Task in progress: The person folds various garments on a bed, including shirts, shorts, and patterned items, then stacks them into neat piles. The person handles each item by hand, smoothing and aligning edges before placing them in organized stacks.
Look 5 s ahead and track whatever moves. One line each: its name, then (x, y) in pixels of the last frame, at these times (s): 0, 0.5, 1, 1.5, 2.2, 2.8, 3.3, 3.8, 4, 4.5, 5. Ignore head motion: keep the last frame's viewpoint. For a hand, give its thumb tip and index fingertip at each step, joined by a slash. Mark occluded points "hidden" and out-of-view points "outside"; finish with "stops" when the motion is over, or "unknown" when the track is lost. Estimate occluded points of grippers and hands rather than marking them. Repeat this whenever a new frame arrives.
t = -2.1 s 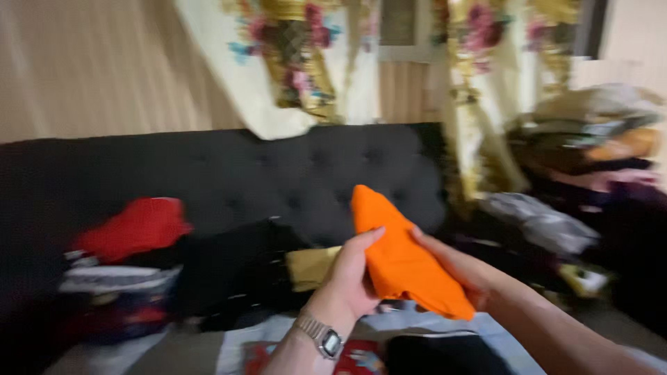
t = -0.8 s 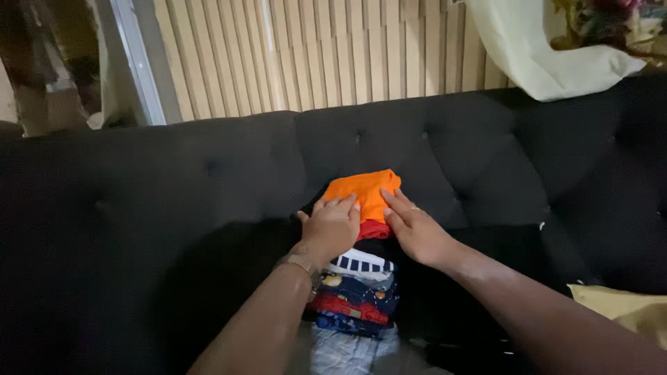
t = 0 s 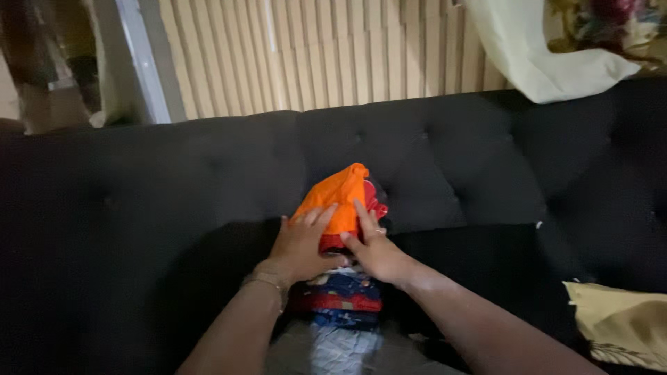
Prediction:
orange folded garment: (336, 200) (348, 195) (352, 203) stops
gray camouflage garment: hidden hidden hidden hidden hidden hidden outside outside outside (663, 301) (643, 313)
left hand: (351, 266)/(334, 203) (361, 260)/(340, 192) (537, 274)/(518, 214) outside unknown
right hand: (344, 237)/(359, 203) (381, 220)/(411, 197) (553, 252)/(569, 194) outside unknown

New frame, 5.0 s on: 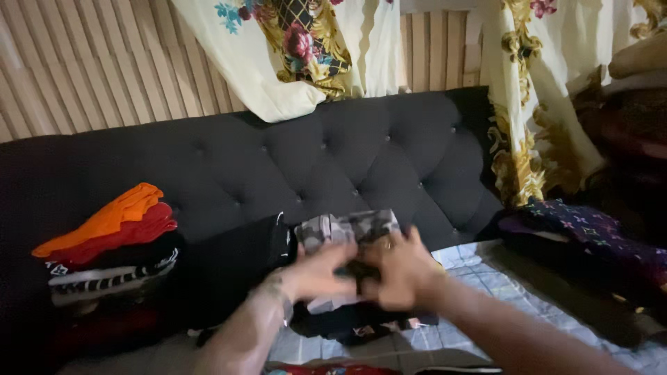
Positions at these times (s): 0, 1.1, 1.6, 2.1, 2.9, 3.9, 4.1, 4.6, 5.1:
gray camouflage garment: (347, 250) (362, 275) stops
navy garment with colorful monogram pattern: (584, 231) (574, 219) (634, 234) (587, 222) (574, 196) (367, 227) (358, 218) (353, 244) (354, 243)
left hand: (354, 284)/(351, 245) (473, 238)/(454, 205) (541, 224)/(536, 235) (560, 228)/(553, 242) (531, 189)/(590, 166) (331, 217)/(311, 217) (314, 209)/(303, 212) (347, 197)/(331, 177) (356, 235)/(340, 210)
right hand: (375, 284)/(369, 260) (574, 255)/(575, 214) (644, 214)/(619, 226) (585, 247)/(594, 223) (646, 181)/outside (398, 215)/(413, 209) (396, 192)/(414, 176) (358, 206)/(368, 176) (366, 232)/(373, 210)

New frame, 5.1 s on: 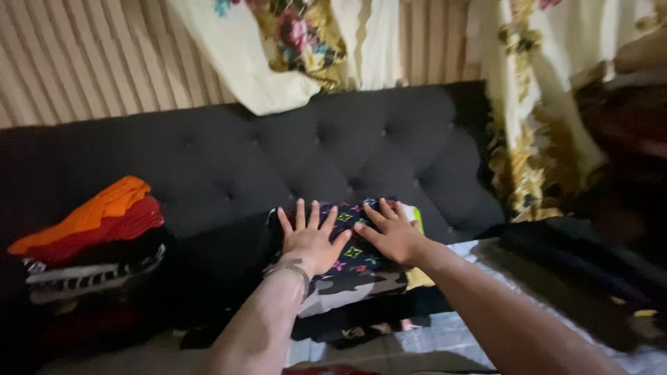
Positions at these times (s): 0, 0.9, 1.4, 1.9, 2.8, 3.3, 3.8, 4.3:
dark gray folded garment: (578, 255) (628, 211) (490, 246) (401, 294) (207, 259) (212, 249) (205, 308) outside
left hand: (350, 233)/(334, 207) (504, 231)/(477, 220) (395, 194)/(469, 193) (282, 246)/(366, 224) (163, 253)/(154, 233) (192, 249)/(172, 242) (164, 289)/(216, 282) outside/(261, 362)
right hand: (361, 229)/(369, 206) (651, 229)/(652, 221) (517, 264)/(474, 223) (439, 231)/(433, 245) (257, 222)/(302, 208) (264, 226)/(272, 206) (279, 241)/(285, 198) outside/(373, 321)

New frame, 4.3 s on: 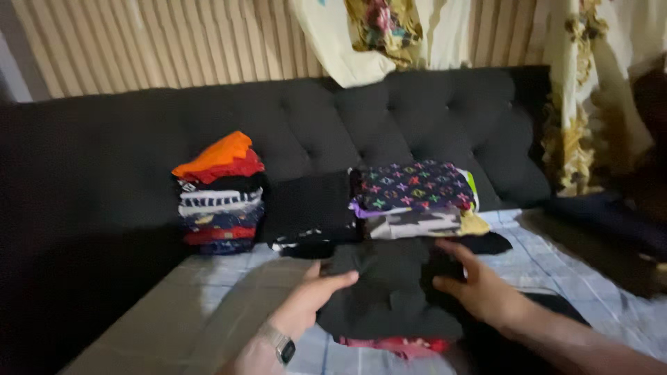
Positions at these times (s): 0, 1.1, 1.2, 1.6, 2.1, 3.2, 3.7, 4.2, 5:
dark gray folded garment: (391, 290) (324, 194) (325, 195) (307, 201) stops
slate blue folded garment: (610, 219) (610, 219) (610, 219) (610, 219) (666, 234) (629, 190) (539, 135) (413, 183) (402, 201)
left hand: (356, 271)/(351, 263) (329, 187)/(324, 172) (328, 189)/(323, 174) (388, 175)/(382, 169) (565, 230)/(560, 227) (613, 186)/(635, 192) (435, 143)/(452, 140) (376, 174)/(368, 174) (398, 180)/(394, 183)
right hand: (430, 277)/(435, 245) (346, 199)/(340, 178) (346, 196)/(335, 175) (414, 184)/(402, 162) (603, 232)/(598, 201) (646, 197)/(641, 222) (585, 154)/(597, 118) (441, 179)/(461, 155) (400, 190)/(399, 185)

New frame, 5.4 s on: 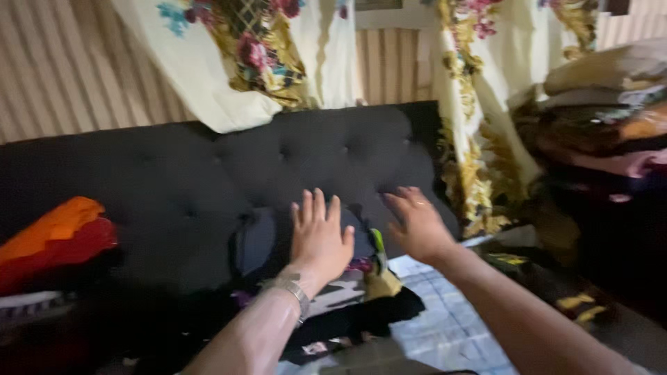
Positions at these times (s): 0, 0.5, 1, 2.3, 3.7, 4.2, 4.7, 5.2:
black garment with yellow stripes: (547, 283) (563, 287) (484, 320) (327, 365) outside stops
olive green folded garment: (519, 310) (519, 310) (519, 310) (519, 310) (519, 310) (513, 291) (473, 279) (389, 273)
left hand: (349, 229)/(332, 195) (477, 279)/(457, 260) (412, 278)/(430, 278) (196, 370)/(165, 323) outside/(382, 325) (488, 325)/(476, 326) (477, 274)/(489, 283) (384, 289)/(413, 267)
right hand: (388, 225)/(388, 191) (568, 289)/(561, 280) (461, 293)/(447, 292) (298, 337)/(303, 329) (439, 344)/(428, 289) (534, 340)/(543, 293) (542, 332)/(514, 290) (460, 265)/(435, 265)

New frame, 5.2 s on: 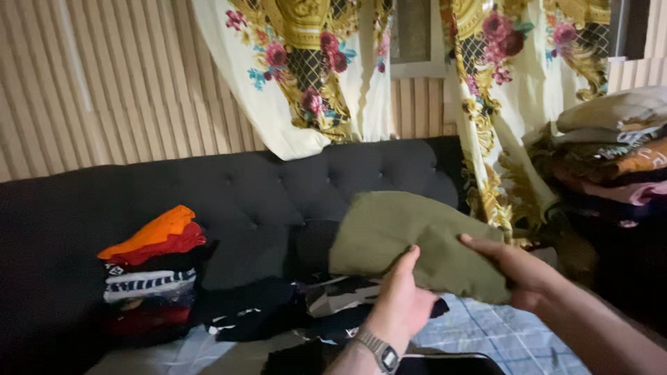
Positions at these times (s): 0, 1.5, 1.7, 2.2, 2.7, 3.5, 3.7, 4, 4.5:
olive green folded garment: (417, 245) (353, 223) (356, 225) (365, 214) (393, 195) stops
yellow and cream plaid cloth: (615, 110) (615, 110) (615, 110) (615, 110) (628, 108) (590, 93) (578, 123) (571, 197) (547, 232)
light gray folded garment: (594, 135) (594, 135) (594, 135) (594, 135) (594, 135) (615, 100) (594, 130) (634, 130) hidden
left hand: (414, 244)/(435, 235) (316, 221)/(302, 219) (323, 211)/(309, 214) (356, 211)/(343, 200) (531, 165)/(499, 154) (553, 105)/(557, 142) (580, 116)/(578, 124) (559, 179)/(564, 184) (527, 218)/(527, 222)
right hand: (468, 236)/(452, 241) (395, 219)/(402, 226) (374, 201)/(390, 209) (375, 198)/(381, 193) (585, 142)/(586, 116) (634, 108)/(637, 92) (617, 155)/(604, 137) (571, 166)/(571, 178) (544, 228)/(515, 250)

